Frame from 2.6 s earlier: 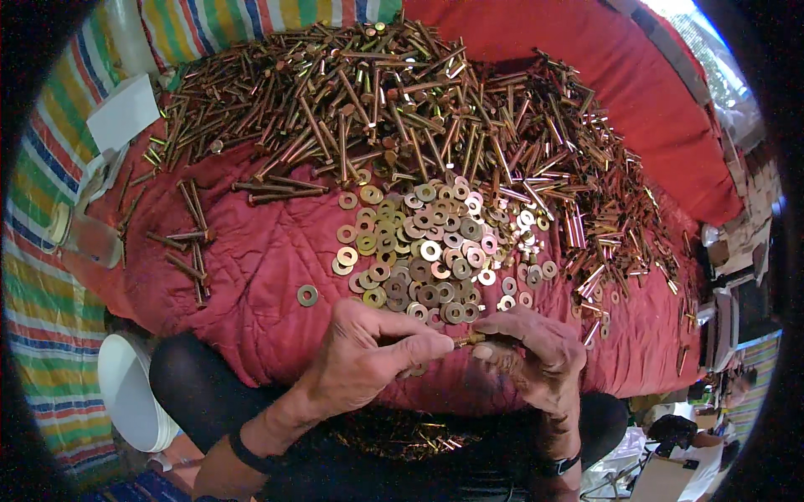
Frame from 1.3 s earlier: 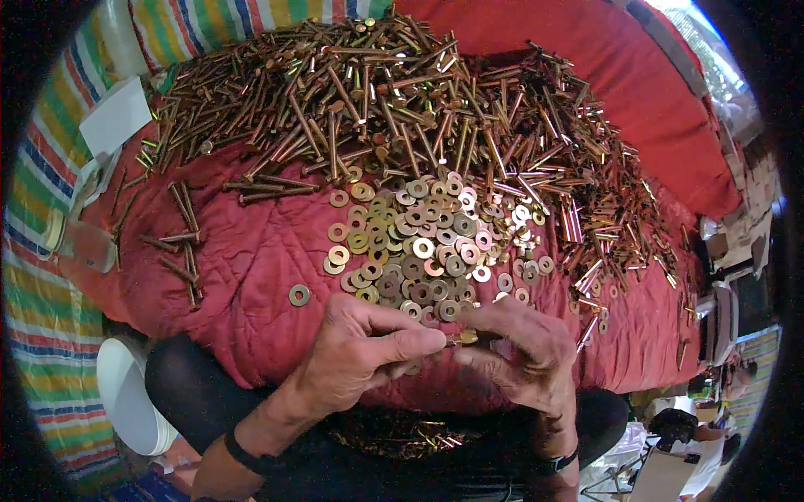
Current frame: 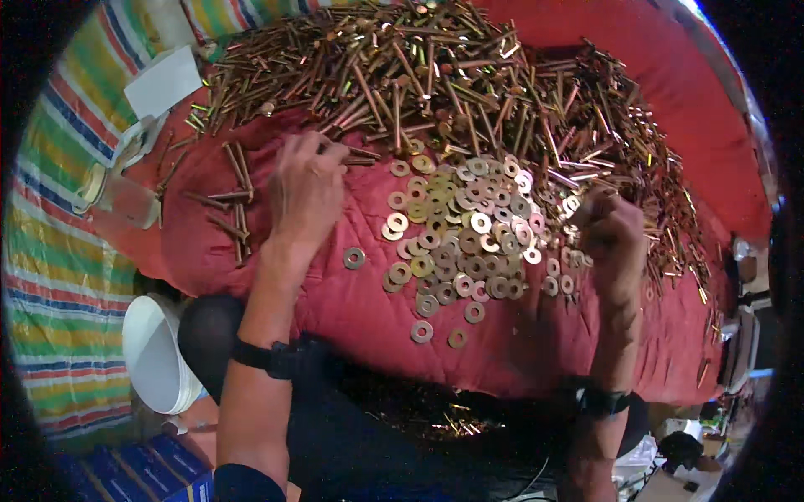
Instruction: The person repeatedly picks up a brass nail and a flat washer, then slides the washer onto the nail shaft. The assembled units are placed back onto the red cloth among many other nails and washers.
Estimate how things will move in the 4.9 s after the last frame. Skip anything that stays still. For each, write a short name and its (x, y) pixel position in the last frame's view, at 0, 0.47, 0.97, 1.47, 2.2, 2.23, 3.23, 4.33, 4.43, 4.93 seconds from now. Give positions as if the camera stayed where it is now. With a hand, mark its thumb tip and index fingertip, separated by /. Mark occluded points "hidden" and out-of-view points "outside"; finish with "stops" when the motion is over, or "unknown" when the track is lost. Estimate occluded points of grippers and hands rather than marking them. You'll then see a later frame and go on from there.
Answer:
long brass bolt: hidden (329, 172) (439, 283) (485, 311) (508, 322) (508, 322) hidden (489, 310) (486, 307) (477, 330)
flat brass washer: (457, 338) (458, 340) (528, 293) (517, 300) (516, 321) (516, 321) hidden hidden hidden hidden
brass sleeve tube: hidden (472, 348) (564, 305) (551, 330) (533, 359) (537, 356) hidden hidden hidden hidden
small brass nut: hidden hidden hidden hidden hidden hidden hidden (548, 239) (547, 246) (528, 330)
left hand: (334, 164)/(343, 149) (332, 122)/(332, 112) (460, 251)/(474, 239) (494, 319)/(509, 291) (492, 329)/(509, 314) (492, 330)/(508, 314) (505, 295)/(523, 323) (497, 307)/(493, 318) (496, 304)/(493, 315) (495, 321)/(488, 336)
right hand: (607, 217)/(591, 215) (470, 356)/(472, 317) (536, 295)/(529, 302) (525, 316)/(532, 304) (511, 361)/(524, 323) (511, 361)/(524, 324) (487, 381)/(484, 339) (561, 264)/(557, 241) (562, 275)/(552, 251) (524, 347)/(529, 317)

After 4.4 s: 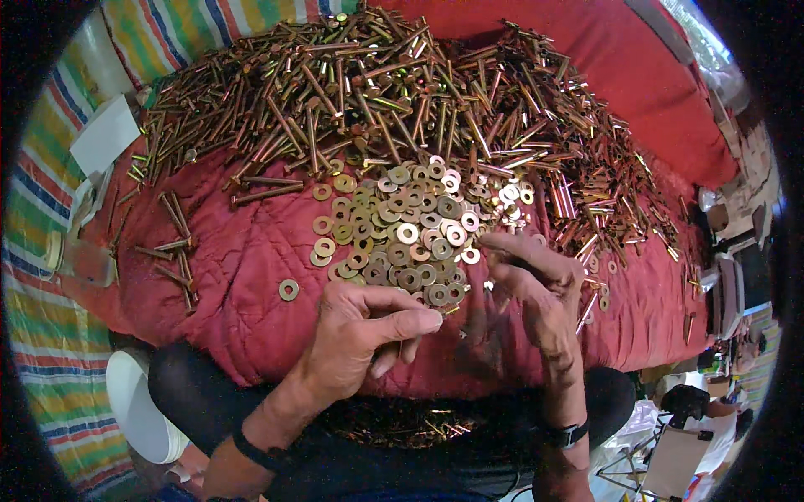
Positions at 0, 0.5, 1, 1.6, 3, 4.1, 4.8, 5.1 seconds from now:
long brass bolt: (421, 320) (416, 344) (426, 352) (424, 348) (429, 341) hidden hidden hidden
small brass nut: (482, 243) (473, 334) (471, 347) (474, 342) (478, 337) hidden hidden hidden
left hand: (430, 315)/(433, 325) (433, 332)/(432, 347) (443, 344)/(438, 362) (454, 357)/(445, 344) (452, 351)/(449, 344) (311, 199)/(318, 178) (309, 182)/(328, 167) (308, 166)/(335, 150)
right hand: (503, 271)/(490, 247) (473, 351)/(471, 321) (473, 361)/(471, 334) (481, 338)/(480, 339) (488, 339)/(488, 318) (506, 183)/(493, 165) (481, 154)/(475, 136) (457, 294)/(455, 289)

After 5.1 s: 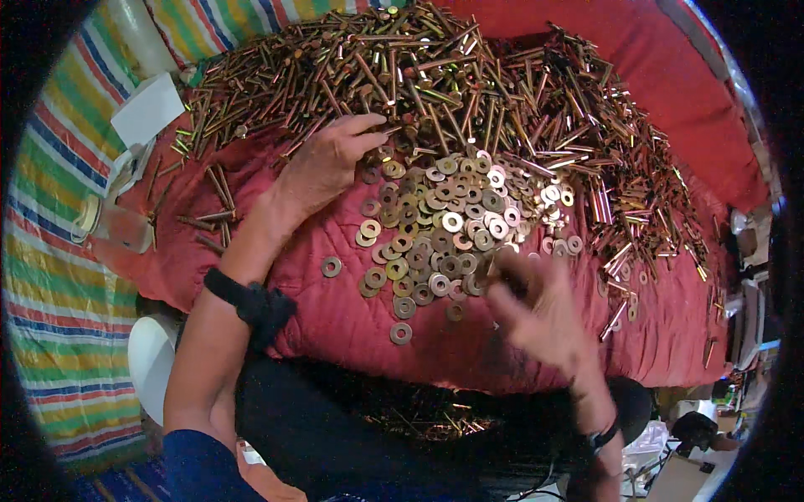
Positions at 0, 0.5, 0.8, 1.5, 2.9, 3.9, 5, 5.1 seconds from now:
long brass bolt: hidden hidden (417, 128) (458, 313) hidden (446, 327) (446, 333) (446, 334)
flat brass washer: hidden (474, 306) (497, 285) (482, 307) hidden hidden hidden hidden
brass sleeve tube: (509, 276) (474, 316) (530, 291) (485, 344) hidden hidden hidden hidden
small brass nut: hidden hidden hidden hidden hidden (504, 320) (489, 329) (490, 330)
left hand: (357, 150)/(385, 137) (367, 142)/(382, 135) (425, 150)/(439, 126) (450, 330)/(470, 309) (466, 316)/(466, 288) (455, 322)/(457, 333) (461, 342)/(459, 335) (461, 344)/(460, 337)
right hand: (495, 285)/(493, 281) (475, 315)/(479, 301) (503, 301)/(502, 298) (488, 328)/(486, 312) (478, 312)/(476, 275) (503, 330)/(505, 305) (489, 346)/(498, 322) (488, 345)/(499, 322)

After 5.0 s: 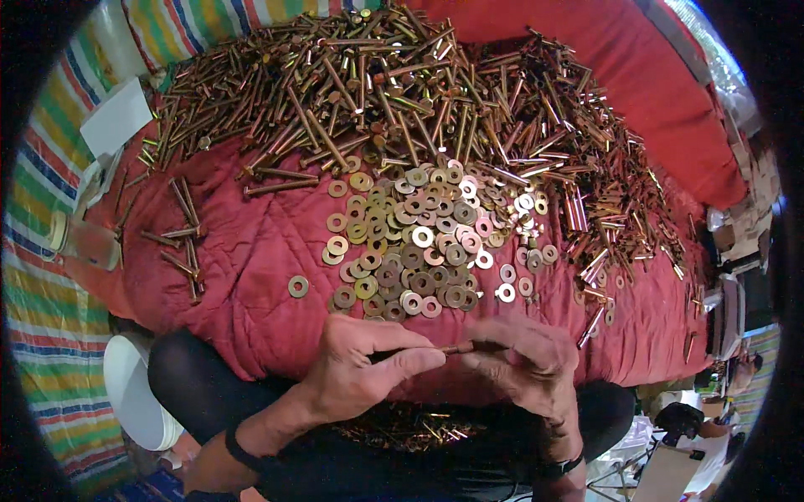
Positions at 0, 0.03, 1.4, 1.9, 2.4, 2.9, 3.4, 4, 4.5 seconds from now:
long brass bolt: hidden hidden hidden hidden hidden (328, 310) (394, 320) (421, 314) (428, 318)
flat brass washer: hidden hidden hidden hidden hidden hidden (432, 306) (455, 301) (434, 316)
brass sleeve tube: hidden hidden hidden (544, 200) (442, 325) (393, 339) (485, 308) (496, 306) (530, 307)
left hand: (436, 362)/(434, 353) (437, 364)/(435, 355) (359, 279)/(359, 262) (318, 168)/(352, 145) (337, 134)/(334, 130) (332, 287)/(354, 282) (411, 339)/(417, 317) (420, 320)/(410, 314) (411, 329)/(388, 318)
right hand: (465, 364)/(474, 338) (465, 363)/(475, 339) (574, 203)/(592, 200) (547, 209)/(557, 206) (418, 352)/(422, 330) (404, 351)/(404, 330) (459, 312)/(458, 300) (463, 307)/(468, 293) (558, 265)/(528, 267)

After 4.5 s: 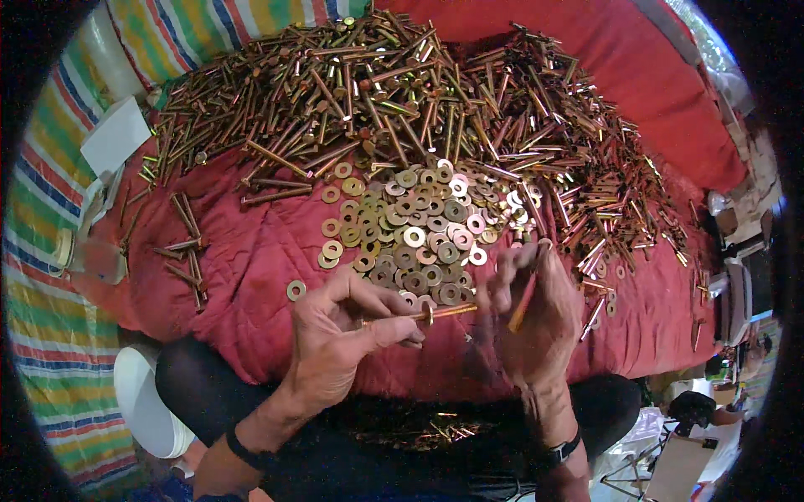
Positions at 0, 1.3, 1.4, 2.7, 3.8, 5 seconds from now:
long brass bolt: (421, 316) (423, 332) (422, 332) (404, 323) (407, 338) (413, 348)
small brass nut: hidden hidden hidden (492, 243) (458, 328) (464, 342)
left hand: (405, 328)/(381, 317) (418, 336)/(431, 317) (418, 335)/(430, 317) (412, 323)/(416, 323) (425, 344)/(417, 336) (424, 354)/(429, 348)
right hand: (549, 257)/(518, 261) (511, 246)/(509, 227) (513, 240)/(512, 222) (494, 270)/(494, 251) (455, 347)/(453, 310) (457, 354)/(463, 331)

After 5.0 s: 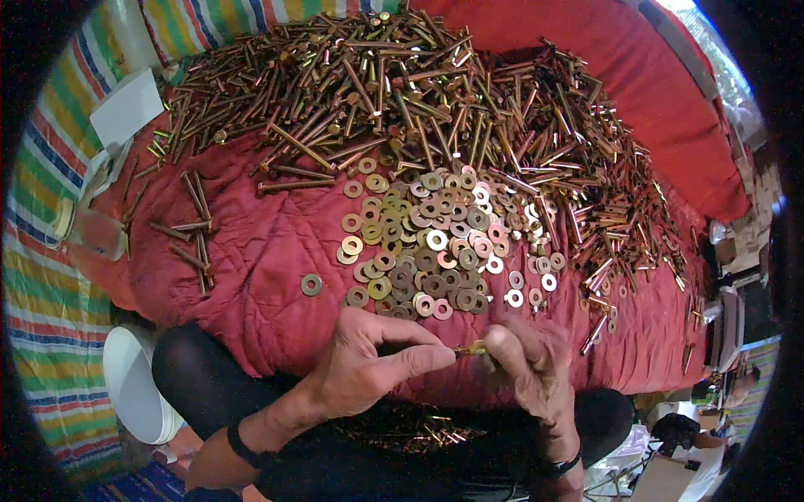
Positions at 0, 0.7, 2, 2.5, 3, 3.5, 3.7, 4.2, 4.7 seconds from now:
long brass bolt: (295, 186) (295, 186) (304, 182) (406, 294) (436, 323) (454, 339) (452, 334) (433, 319) (430, 328)
flat brass washer: hidden hidden hidden (467, 295) (474, 311) (466, 337) (463, 332) (438, 317) hidden
brass sleeve tube: hidden hidden (582, 216) (492, 306) (496, 329) (527, 297) (521, 288) (504, 286) hidden
left hand: (441, 357)/(444, 352) (440, 353)/(441, 354) (298, 189)/(298, 178) (399, 293)/(409, 296) (429, 335)/(439, 317) (457, 346)/(456, 337) (453, 338)/(457, 328) (423, 313)/(434, 307) (439, 323)/(442, 302)
right hand: (471, 359)/(479, 337) (458, 362)/(470, 341) (574, 236)/(559, 240) (473, 310)/(478, 291) (468, 332)/(470, 306) (570, 270)/(534, 265) (556, 268)/(515, 265) (503, 285)/(495, 280) (404, 361)/(409, 349)

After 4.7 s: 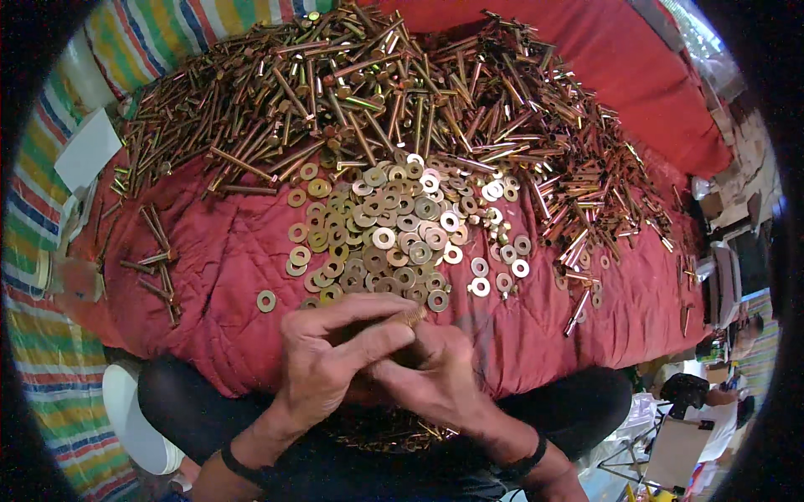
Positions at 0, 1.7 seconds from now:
long brass bolt: (387, 331) (370, 347)
left hand: (392, 326)/(396, 303) (391, 339)/(400, 344)
right hand: (367, 367)/(371, 354) (446, 329)/(444, 303)

